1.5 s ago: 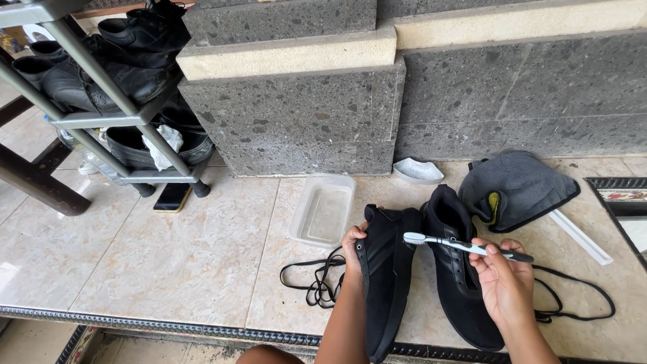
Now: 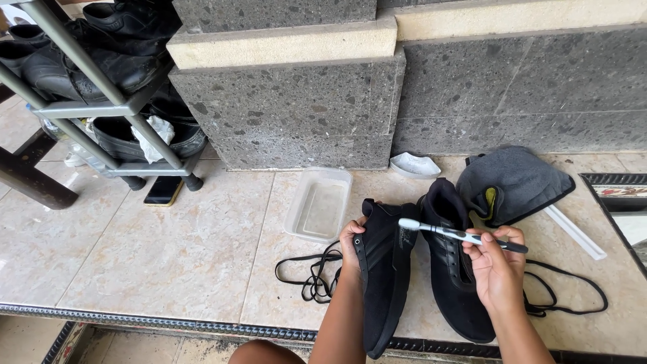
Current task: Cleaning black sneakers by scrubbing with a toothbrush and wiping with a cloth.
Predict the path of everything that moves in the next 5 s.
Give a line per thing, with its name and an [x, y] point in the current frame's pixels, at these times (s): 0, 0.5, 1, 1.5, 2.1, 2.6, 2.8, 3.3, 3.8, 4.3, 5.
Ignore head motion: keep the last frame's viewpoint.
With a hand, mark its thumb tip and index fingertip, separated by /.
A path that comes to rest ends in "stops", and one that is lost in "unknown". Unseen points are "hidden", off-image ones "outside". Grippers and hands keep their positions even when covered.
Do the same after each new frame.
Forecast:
white and black toothbrush: [463, 236] [461, 241] [464, 234] [463, 245] [463, 242] [468, 237] [468, 239] [470, 234] [403, 216] [349, 223] [397, 207]
black sneaker: [385, 275] [386, 275] [387, 276] [386, 276] [388, 273] [391, 270] [390, 271] [388, 270] [393, 272] [393, 288] [392, 273]
right hand: [485, 237]/[495, 236] [485, 238]/[492, 231] [486, 239]/[494, 221] [487, 242]/[492, 220] [487, 240]/[492, 219] [496, 234]/[503, 214] [495, 236]/[503, 215] [495, 234]/[506, 215] [410, 221]/[417, 216] [346, 222]/[361, 216] [400, 209]/[424, 197]

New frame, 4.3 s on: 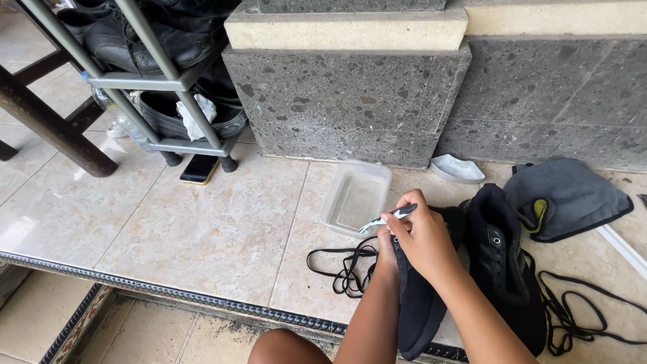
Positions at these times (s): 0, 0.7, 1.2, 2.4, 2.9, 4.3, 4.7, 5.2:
white and black toothbrush: [388, 217] [443, 205] [532, 237] [523, 255] [524, 253] [521, 249] [518, 245] [514, 244]
black sneaker: [423, 288] [420, 274] [418, 278] [411, 277] [413, 277] [416, 273] stops
left hand: [400, 222]/[399, 221] [398, 224]/[398, 224] [399, 228]/[395, 232] [391, 227]/[386, 229] [391, 229]/[387, 231] [398, 227]/[392, 230] stops
right hand: [386, 216]/[402, 211] [446, 208]/[475, 198] [559, 236]/[559, 242] [558, 238]/[541, 252] [564, 240]/[541, 254] [558, 237]/[534, 249] [550, 234]/[533, 239] [544, 232]/[527, 242]

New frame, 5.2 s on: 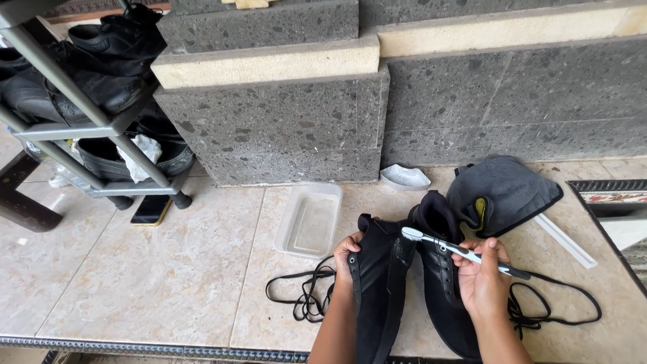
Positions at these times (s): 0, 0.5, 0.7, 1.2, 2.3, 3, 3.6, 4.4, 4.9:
white and black toothbrush: [466, 254] [467, 256] [467, 256] [461, 259] [456, 263] [453, 263] [452, 270] [456, 263] [458, 262]
right hand: [491, 238]/[478, 250] [501, 237]/[482, 255] [498, 238]/[481, 256] [490, 238]/[473, 257] [478, 238]/[468, 260] [471, 239]/[464, 259] [469, 247]/[464, 266] [472, 243]/[467, 262] [474, 241]/[468, 260]

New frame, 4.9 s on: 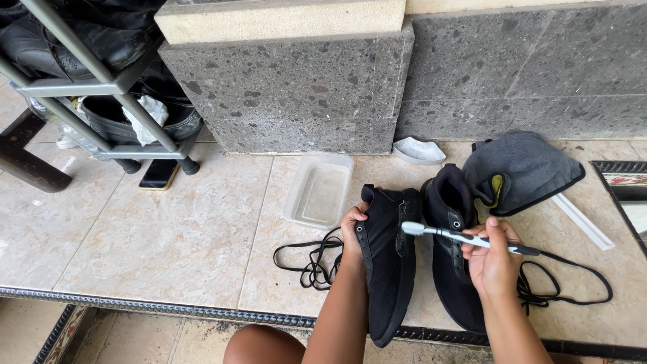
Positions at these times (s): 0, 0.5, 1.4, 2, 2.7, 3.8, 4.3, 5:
white and black toothbrush: [471, 240] [471, 247] [470, 248] [475, 240] [468, 240] [474, 245] [481, 251] [478, 254]

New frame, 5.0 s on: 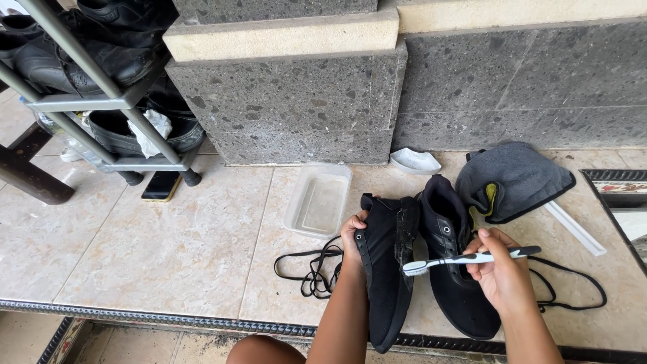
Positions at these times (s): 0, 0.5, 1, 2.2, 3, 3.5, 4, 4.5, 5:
white and black toothbrush: [472, 259] [470, 266] [472, 275] [348, 207] [438, 206] [450, 253] [455, 254] [435, 284] [434, 287]
left hand: [364, 223]/[357, 227] [364, 224]/[358, 228] [366, 224]/[358, 228] [371, 217]/[375, 211] [366, 223]/[359, 228] stops
right hand: [481, 231]/[476, 241] [476, 242]/[468, 258] [479, 248]/[475, 268] [342, 209]/[356, 194] [452, 194]/[467, 190] [464, 239]/[468, 240] [468, 238]/[473, 239] [444, 262]/[446, 256] [438, 268]/[447, 259]

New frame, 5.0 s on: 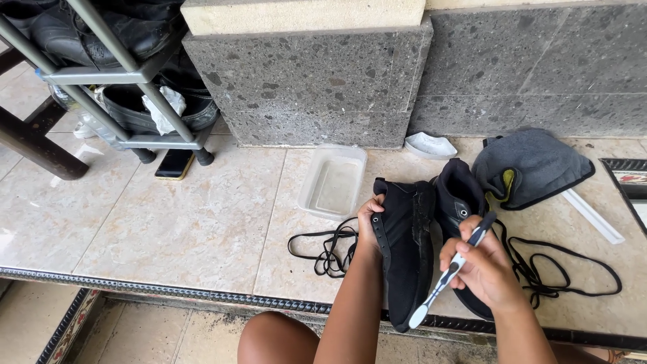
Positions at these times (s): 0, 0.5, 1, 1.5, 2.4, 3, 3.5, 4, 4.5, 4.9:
white and black toothbrush: [453, 268] [468, 262] [471, 259] [462, 256] [477, 231] [498, 220] [494, 221] [505, 207] [495, 217] [495, 217]
right hand: [458, 249]/[467, 240] [477, 244]/[486, 241] [486, 240]/[489, 237] [478, 234]/[479, 230] [495, 219]/[500, 223] [524, 218]/[527, 221] [515, 208]/[525, 212] [531, 202]/[535, 208] [523, 209]/[525, 211] [528, 213]/[525, 214]

